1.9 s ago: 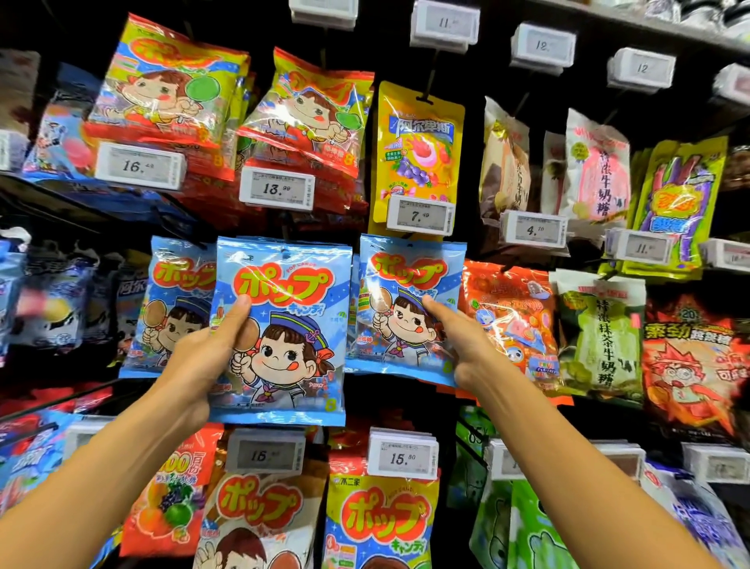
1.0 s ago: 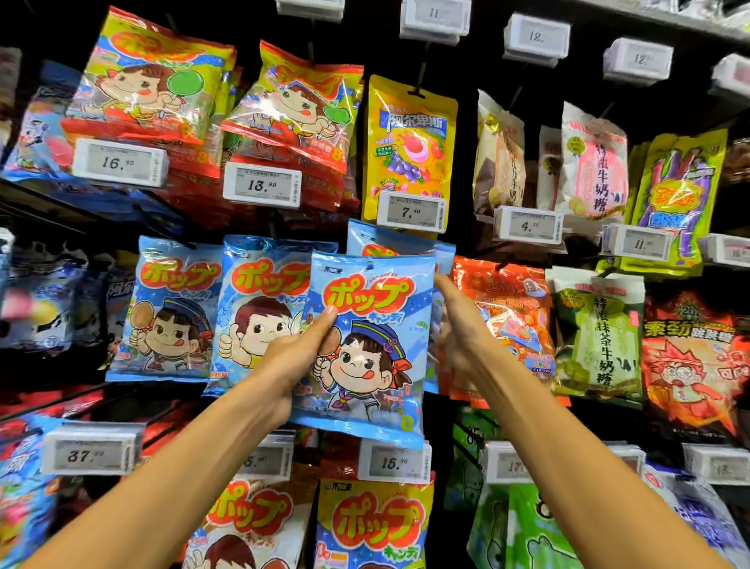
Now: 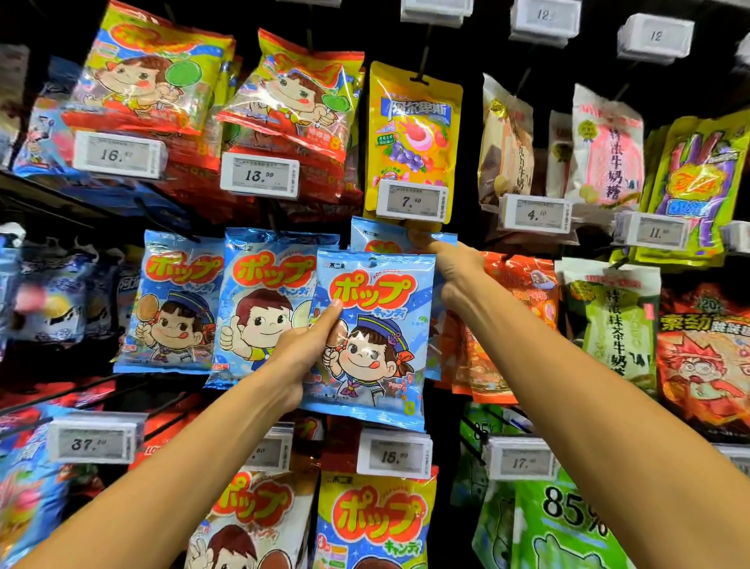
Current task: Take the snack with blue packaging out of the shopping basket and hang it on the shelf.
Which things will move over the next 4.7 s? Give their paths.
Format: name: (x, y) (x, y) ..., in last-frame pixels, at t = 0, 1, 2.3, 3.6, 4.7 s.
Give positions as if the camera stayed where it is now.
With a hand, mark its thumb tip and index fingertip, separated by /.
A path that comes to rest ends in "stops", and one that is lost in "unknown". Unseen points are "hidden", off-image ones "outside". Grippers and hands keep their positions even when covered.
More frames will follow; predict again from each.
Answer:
blue Peko lollipop bag: (370, 338) (364, 342) (354, 325) (358, 337) (377, 332)
left hand: (341, 293)/(348, 333) (337, 305)/(343, 345) (322, 292)/(331, 323) (328, 308)/(341, 339) (349, 293)/(349, 335)
right hand: (407, 247)/(419, 250) (407, 239)/(427, 229) (412, 241)/(416, 224) (401, 245)/(405, 233) (423, 282)/(413, 286)

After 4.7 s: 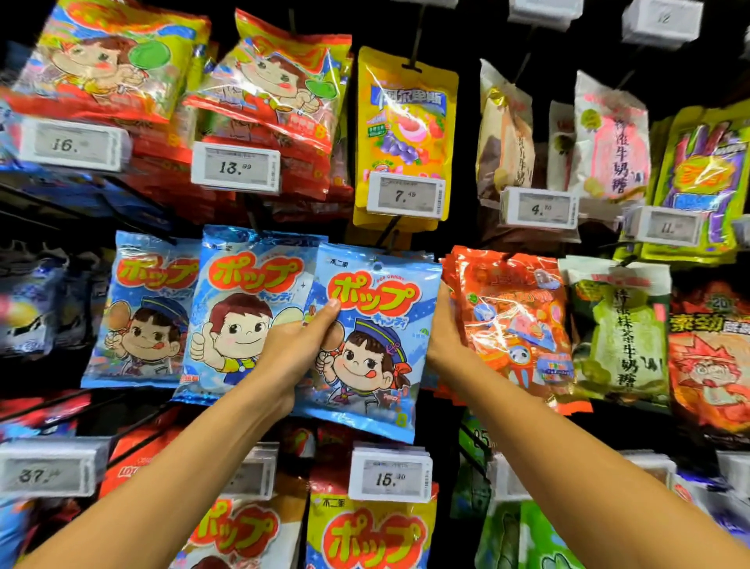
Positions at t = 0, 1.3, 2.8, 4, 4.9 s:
blue Peko lollipop bag: (369, 340) (390, 305) stops
left hand: (338, 297)/(339, 344) (389, 231)/(377, 243) (316, 404)/(327, 398) unknown
right hand: (419, 284)/(408, 289) (402, 243)/(410, 243) (396, 378)/(422, 351) unknown

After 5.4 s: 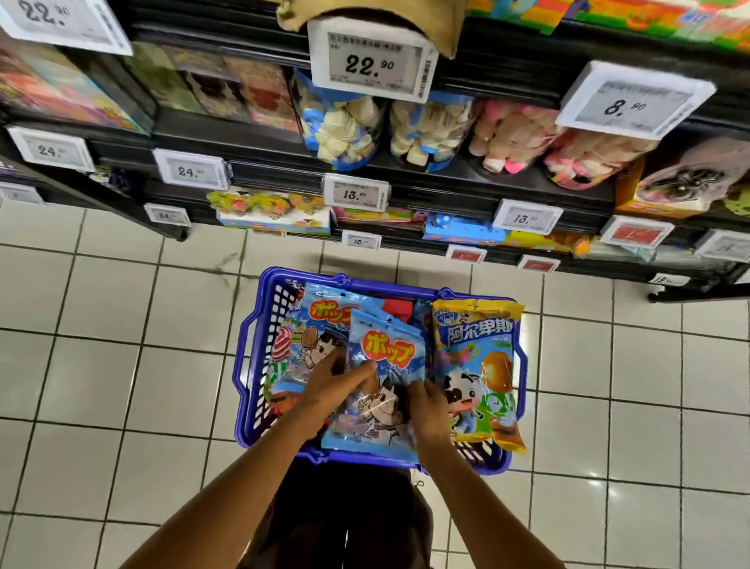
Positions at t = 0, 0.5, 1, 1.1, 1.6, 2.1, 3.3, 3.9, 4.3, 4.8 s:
blue Peko lollipop bag: (379, 385) (378, 433) hidden hidden hidden hidden hidden hidden hidden hidden
blue Peko lollipop bag: (375, 371) (348, 386) hidden hidden hidden hidden hidden hidden hidden hidden
left hand: (374, 364)/(364, 368) (336, 426)/(331, 365) unknown
right hand: (413, 384)/(401, 390) (438, 399)/(419, 380) unknown

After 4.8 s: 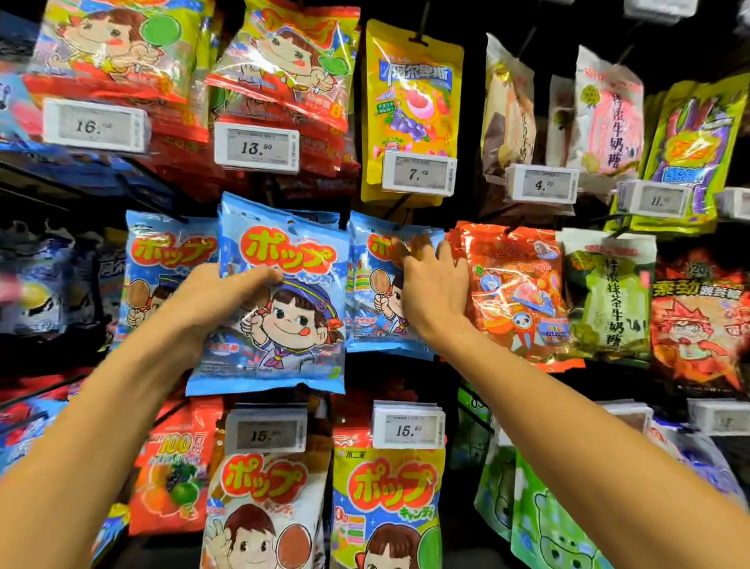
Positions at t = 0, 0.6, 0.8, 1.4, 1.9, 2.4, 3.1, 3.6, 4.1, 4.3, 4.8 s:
blue Peko lollipop bag: (277, 298) (386, 284) (400, 281) (401, 283) (400, 281) (397, 283) (397, 289) (400, 286) (418, 284) stops
left hand: (282, 269)/(268, 295) (385, 254)/(377, 276) (403, 249)/(391, 268) (392, 229)/(388, 238) (383, 226)/(359, 193) (387, 225)/(387, 225) (398, 245)/(387, 226) (392, 278)/(375, 234) (301, 473)/(319, 456) outside outside
right hand: (415, 275)/(409, 268) (430, 210)/(445, 248) (418, 215)/(422, 227) (418, 222)/(426, 218) (411, 220)/(419, 216) (406, 216)/(406, 230) (399, 223)/(411, 234) (427, 252)/(441, 251) (424, 453)/(418, 437) outside outside

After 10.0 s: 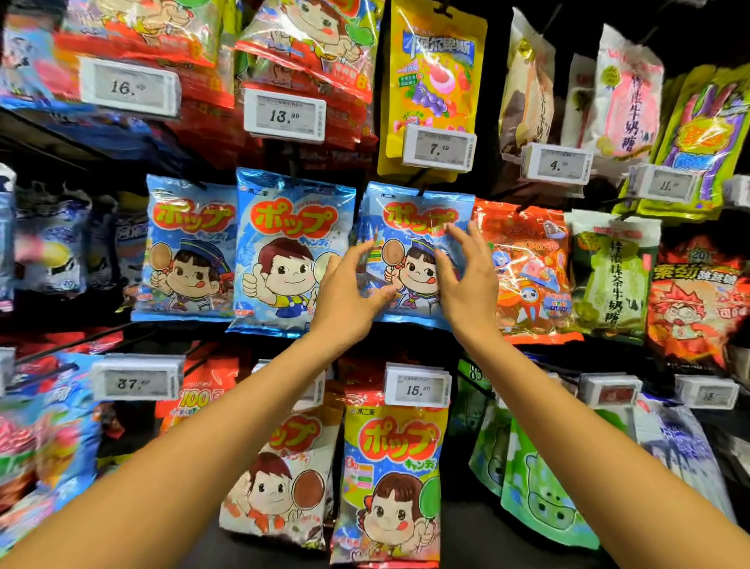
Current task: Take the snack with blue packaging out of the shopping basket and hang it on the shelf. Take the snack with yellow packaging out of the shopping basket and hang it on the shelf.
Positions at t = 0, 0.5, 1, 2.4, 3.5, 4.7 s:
left hand: (398, 285)/(375, 240) (321, 446)/(331, 436) outside outside outside outside
right hand: (438, 250)/(446, 225) (409, 438)/(405, 428) outside outside outside outside/(22, 203)

